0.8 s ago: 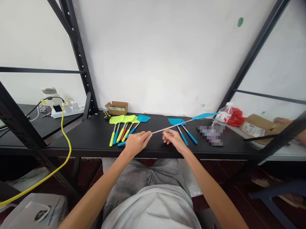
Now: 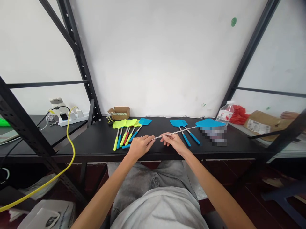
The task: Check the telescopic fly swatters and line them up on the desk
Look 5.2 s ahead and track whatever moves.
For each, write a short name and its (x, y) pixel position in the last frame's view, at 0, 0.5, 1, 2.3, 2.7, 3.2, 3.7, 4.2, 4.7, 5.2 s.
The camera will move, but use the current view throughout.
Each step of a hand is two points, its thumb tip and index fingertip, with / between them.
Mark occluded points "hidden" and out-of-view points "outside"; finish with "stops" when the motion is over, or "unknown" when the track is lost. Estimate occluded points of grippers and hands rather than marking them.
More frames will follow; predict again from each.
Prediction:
blue telescopic fly swatter: (174, 133) (174, 132) (176, 130) (181, 131) (182, 132) (180, 130) (177, 130) (176, 131) (169, 131) (166, 130)
left hand: (154, 141)/(154, 138) (155, 141)/(155, 138) (156, 140)/(155, 139) (155, 141)/(155, 138) (156, 141)/(156, 139) (157, 140)/(156, 139) (154, 140)/(154, 138) (150, 138)/(150, 137) (133, 135)/(132, 136) (130, 132)/(130, 131)
right hand: (164, 136)/(160, 136) (165, 133)/(161, 136) (169, 130)/(164, 134) (165, 134)/(161, 136) (163, 136)/(159, 137) (168, 131)/(163, 135) (172, 129)/(167, 133) (175, 128)/(170, 132) (176, 128)/(171, 130) (174, 129)/(172, 128)

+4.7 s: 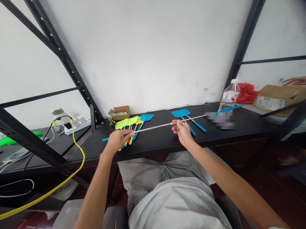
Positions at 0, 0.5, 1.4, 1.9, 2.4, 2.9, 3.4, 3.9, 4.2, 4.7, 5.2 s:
blue telescopic fly swatter: (170, 124) (167, 123) (156, 124) (141, 129) (131, 132) (131, 132) (129, 134) (135, 133) (137, 132) (133, 130) (131, 134)
left hand: (134, 134)/(134, 134) (131, 131)/(131, 130) (135, 125)/(136, 132) (135, 125)/(135, 134) (131, 125)/(132, 135) (131, 125)/(132, 136) (134, 125)/(134, 136) (121, 130)/(127, 138) (131, 127)/(133, 138) (126, 127)/(129, 137) (131, 129)/(131, 138)
right hand: (177, 119)/(173, 122) (175, 120)/(173, 120) (176, 120)/(172, 120) (172, 121)/(166, 125) (174, 120)/(169, 123) (171, 122)/(166, 126) (183, 116)/(175, 120) (191, 116)/(181, 120) (180, 118)/(172, 120) (181, 116)/(175, 116) (191, 115)/(182, 121)

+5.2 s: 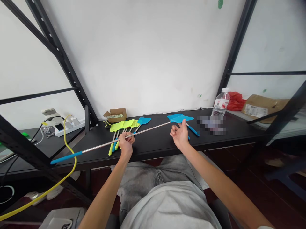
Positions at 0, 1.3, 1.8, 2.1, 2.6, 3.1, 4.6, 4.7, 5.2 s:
blue telescopic fly swatter: (127, 137) (135, 135) (166, 125) (167, 125) (161, 127) (160, 128) (171, 123) (173, 123) (177, 124)
left hand: (128, 132)/(127, 141) (131, 129)/(133, 141) (120, 130)/(125, 141) (127, 131)/(129, 141) (134, 131)/(134, 142) (135, 131)/(136, 143) (144, 131)/(142, 142) (147, 133)/(144, 144) (161, 145)/(151, 152)
right hand: (186, 119)/(177, 125) (182, 117)/(177, 119) (212, 112)/(203, 112) (213, 112)/(204, 113) (193, 115)/(184, 116) (189, 117)/(178, 119) (192, 111)/(182, 114) (195, 110)/(184, 113) (195, 109)/(183, 113)

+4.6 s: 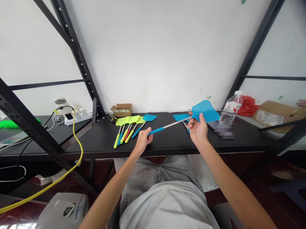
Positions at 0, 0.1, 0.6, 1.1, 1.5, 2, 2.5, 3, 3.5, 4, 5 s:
blue telescopic fly swatter: (179, 122) (181, 122) (185, 123) (186, 123) (186, 122) (183, 124) (180, 124) (180, 125) (175, 121) (170, 118) (177, 123)
left hand: (150, 128)/(148, 138) (154, 129)/(150, 140) (167, 142)/(156, 149) (166, 143)/(155, 148) (166, 143)/(155, 148) (166, 142)/(154, 147) (166, 142)/(154, 147) (166, 142)/(154, 147) (165, 139)/(154, 145) (165, 140)/(159, 147) (164, 142)/(156, 149)
right hand: (202, 111)/(191, 114) (205, 110)/(193, 113) (205, 110)/(192, 112) (205, 110)/(192, 112) (207, 110)/(192, 113) (199, 113)/(186, 116) (193, 118)/(179, 120) (192, 119)/(178, 121) (179, 121)/(170, 123) (165, 128)/(162, 129) (180, 128)/(182, 130)

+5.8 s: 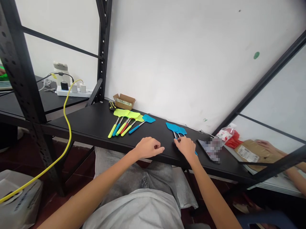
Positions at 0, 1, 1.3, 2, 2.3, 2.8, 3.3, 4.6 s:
blue telescopic fly swatter: (142, 124) (142, 124) (143, 123) (144, 127) (148, 130) (153, 127) (161, 137) (161, 135)
left hand: (163, 148)/(154, 153) (163, 145)/(156, 150) (151, 137)/(151, 134) (146, 135)/(147, 133) (146, 135)/(144, 133) (150, 134)/(149, 132) (158, 140)/(157, 137) (157, 139)/(153, 140)
right hand: (176, 139)/(179, 141) (163, 144)/(162, 139) (163, 143)/(162, 139) (163, 144)/(162, 139) (163, 144)/(162, 139) (163, 142)/(162, 137) (172, 136)/(169, 131) (178, 133)/(173, 135)

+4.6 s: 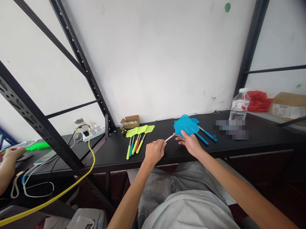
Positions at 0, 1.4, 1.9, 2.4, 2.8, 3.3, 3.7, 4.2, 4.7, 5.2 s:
left hand: (165, 143)/(164, 145) (170, 144)/(169, 153) (169, 144)/(167, 145) (168, 143)/(168, 140) (172, 140)/(170, 148) (171, 141)/(168, 145) (170, 141)/(170, 150) (169, 141)/(169, 141) (169, 139)/(172, 144) (172, 140)/(174, 146)
right hand: (181, 130)/(179, 134) (177, 134)/(178, 133) (178, 132)/(180, 132) (175, 133)/(176, 132) (173, 136)/(174, 136) (172, 135)/(174, 135) (171, 136)/(173, 136) (174, 133)/(172, 132) (176, 131)/(176, 134) (173, 137)/(175, 137)

